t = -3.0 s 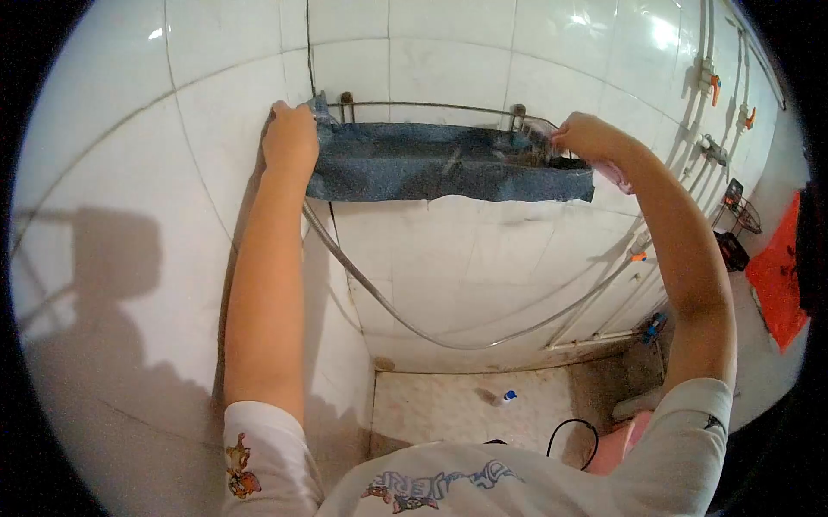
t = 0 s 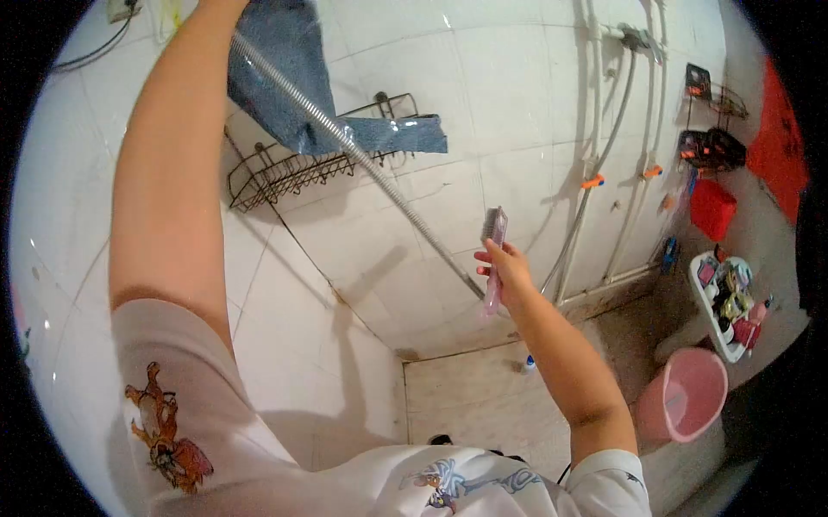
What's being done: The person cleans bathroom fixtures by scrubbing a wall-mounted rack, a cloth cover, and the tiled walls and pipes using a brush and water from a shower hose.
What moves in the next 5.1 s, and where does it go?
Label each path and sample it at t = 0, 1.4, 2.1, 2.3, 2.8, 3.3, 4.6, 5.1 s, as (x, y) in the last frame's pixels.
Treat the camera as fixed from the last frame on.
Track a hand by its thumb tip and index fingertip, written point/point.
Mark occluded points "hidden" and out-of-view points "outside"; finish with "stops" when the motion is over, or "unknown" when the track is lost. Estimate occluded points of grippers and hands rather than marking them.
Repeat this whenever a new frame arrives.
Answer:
blue-gray cloth cover: (295, 97) (323, 176) (315, 162) (315, 166) (302, 175) stops
pink scrub brush: (493, 256) (413, 92) (398, 87) (409, 104) (386, 83) (345, 102) (293, 174) (371, 135)
metal shower hose: (433, 242) (379, 337) (374, 280) (384, 313) (361, 295) (376, 292) (360, 315) (353, 330)
left hand: outside (225, 158)/(221, 158) (219, 141)/(216, 139) (230, 158)/(224, 153) (282, 182)/(277, 174) (288, 184)/(282, 167) (275, 206)/(263, 198) (267, 205)/(255, 197)
right hand: (485, 242)/(491, 241) (390, 93)/(417, 84) (406, 104)/(404, 75) (417, 108)/(421, 87) (381, 104)/(392, 78) (356, 122)/(352, 106) (268, 183)/(296, 178) (341, 150)/(367, 145)

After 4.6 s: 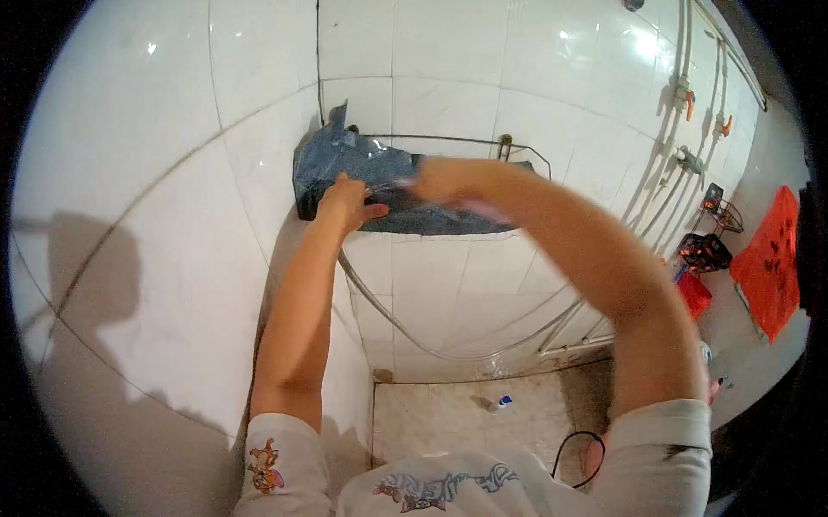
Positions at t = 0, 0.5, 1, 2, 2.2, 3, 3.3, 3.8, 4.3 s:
pink scrub brush: (440, 194) (530, 189) (500, 178) (420, 195) (393, 185) (546, 225) (483, 220) (405, 165) (493, 175)
metal shower hose: (466, 358) (458, 373) (446, 353) (454, 351) (451, 341) (486, 358) (495, 346) (477, 354) (461, 360)
left hand: (383, 215)/(359, 197) (374, 211)/(352, 193) (370, 202)/(338, 196) (363, 203)/(339, 193) (365, 206)/(344, 194) (379, 215)/(371, 190) (379, 212)/(372, 190) (374, 212)/(352, 184) (368, 214)/(336, 197)
right hand: (409, 192)/(434, 197) (495, 189)/(516, 194) (456, 177)/(475, 186) (415, 197)/(408, 189) (409, 208)/(402, 185) (534, 250)/(542, 227) (490, 250)/(493, 221) (410, 181)/(407, 178) (492, 187)/(484, 179)

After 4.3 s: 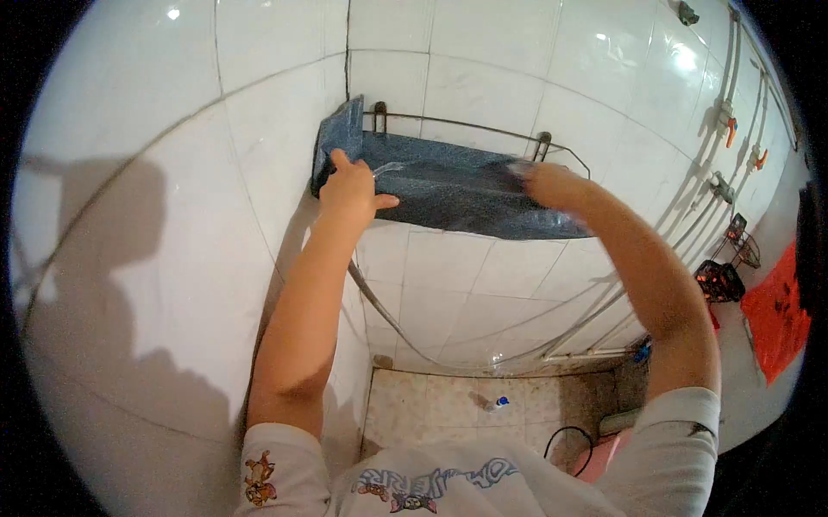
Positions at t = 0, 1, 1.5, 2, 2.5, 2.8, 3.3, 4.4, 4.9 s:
blue-gray cloth cover: (440, 187) (477, 191) (485, 182) (556, 91) (557, 86) (530, 84) (479, 172) (422, 162) (422, 162)
pink scrub brush: (530, 174) (609, 198) (607, 238) (591, 251) (588, 245) (588, 242) (612, 183) (576, 199) (594, 199)
metal shower hose: (472, 374) (491, 369) (504, 333) (511, 329) (505, 319) (485, 329) (490, 338) (485, 336) (489, 331)
left hand: (390, 202)/(355, 179) (359, 131)/(342, 125) (368, 47)/(355, 37) outside outside outside (351, 74)/(343, 75) (504, 191)/(473, 191) (495, 194)/(483, 190)
right hand: (528, 188)/(519, 177) (603, 203)/(605, 189) (601, 233)/(611, 220) (600, 232)/(591, 239) (594, 228)/(594, 232) (582, 231)/(596, 230) (596, 203)/(620, 177) (561, 198)/(574, 200) (570, 193)/(587, 202)

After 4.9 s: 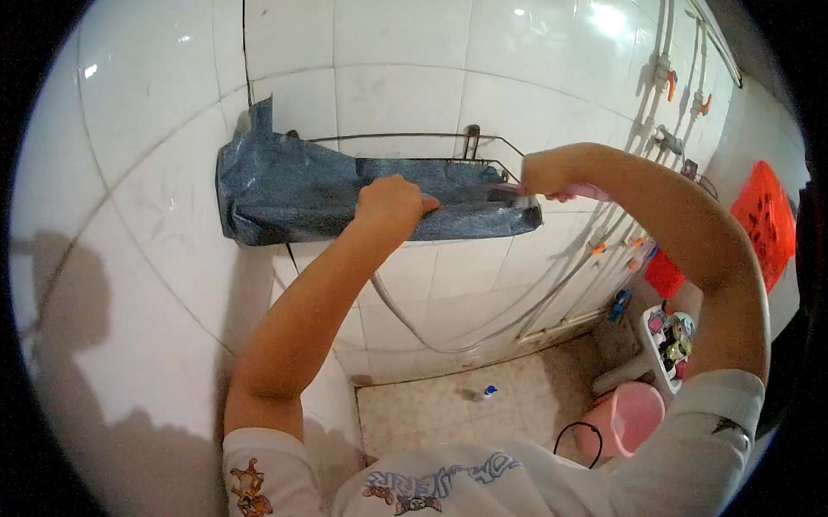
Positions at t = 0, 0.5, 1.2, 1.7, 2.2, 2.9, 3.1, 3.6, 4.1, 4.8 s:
blue-gray cloth cover: (343, 194) (343, 194) (397, 202) (391, 132) (482, 84) (416, 197) (419, 198) (414, 204) stops
pink scrub brush: (537, 190) (516, 196) (535, 184) (548, 198) (527, 216) (527, 155) (528, 151) (492, 122) (526, 334) (627, 180)
metal shower hose: (453, 352) (460, 384) (457, 346) (461, 349) (479, 301) (470, 365) (467, 339) (473, 379) (579, 357) (603, 351)
left hand: (428, 209)/(415, 206) (439, 203)/(403, 205) (259, 121)/(252, 120) outside unknown
right hand: (510, 189)/(530, 193) (488, 193)/(504, 190) (531, 197)/(543, 180) (529, 203)/(533, 202) (513, 220)/(517, 218) (544, 165)/(538, 153) (545, 159)/(540, 147) (501, 152)/(498, 146) (522, 348)/(518, 332) (627, 188)/(633, 173)

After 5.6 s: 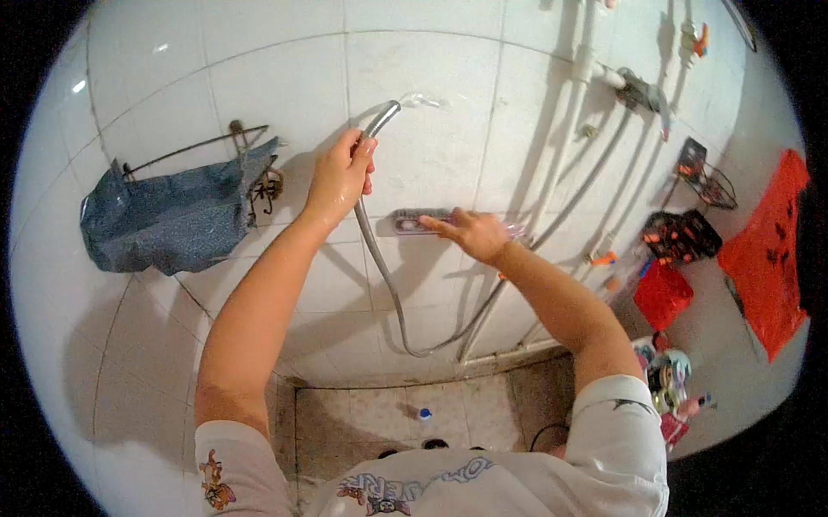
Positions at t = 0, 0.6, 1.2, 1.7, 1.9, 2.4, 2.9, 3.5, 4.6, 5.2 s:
pink scrub brush: (446, 224) (414, 232) (362, 284) (301, 303) (181, 270) (204, 303) (231, 319) (262, 354) (282, 353) (270, 353)
metal shower hose: (420, 354) (423, 387) (425, 366) (347, 403) (265, 415) (240, 381) (260, 404) (297, 414) (317, 419) (304, 416)
left hand: (372, 138)/(369, 152) (326, 203)/(330, 209) (290, 318)/(294, 323) (199, 330)/(206, 335) (157, 323)/(163, 325) (182, 343)/(186, 347) (199, 372)/(203, 377) (261, 406)/(262, 408) (287, 420)/(287, 421) (269, 407)/(269, 408)
right hand: (451, 223)/(428, 205) (418, 228)/(392, 217) (364, 281)/(347, 281) (303, 309)/(290, 295) (182, 284)/(181, 262) (208, 311)/(203, 294) (241, 327)/(231, 316) (270, 364)/(261, 355) (292, 367)/(284, 362) (283, 360)/(276, 354)

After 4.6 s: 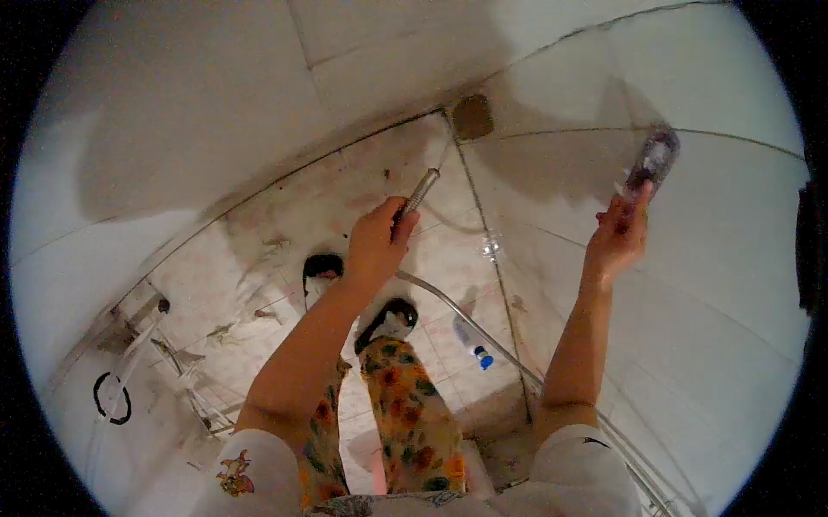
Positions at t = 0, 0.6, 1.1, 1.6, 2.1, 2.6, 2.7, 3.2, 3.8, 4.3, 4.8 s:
pink scrub brush: (643, 178) (626, 130) (552, 157) (689, 275) (561, 181) (495, 168) (500, 237) (549, 286) (662, 420) (675, 480) (656, 509)
metal shower hose: (485, 336) (553, 452) (518, 404) (572, 435) (528, 402) (504, 375) (502, 366) (542, 409) outside hidden hidden
left hand: (417, 214)/(407, 206) (519, 261)/(498, 235) (468, 288)/(458, 271) (523, 354)/(515, 335) (461, 310)/(455, 304) (458, 288)/(453, 283) (458, 298)/(454, 293) (496, 367)/(495, 356) outside/(685, 503) unknown
right hand: (597, 199)/(615, 181) (621, 177)/(628, 151) (567, 184)/(570, 184) (661, 320)/(675, 300) (557, 223)/(561, 205) (489, 191)/(504, 177) (493, 235)/(510, 224) (556, 297)/(560, 281) (655, 446)/(663, 435) (671, 487)/(683, 479) (638, 515)/(657, 510)

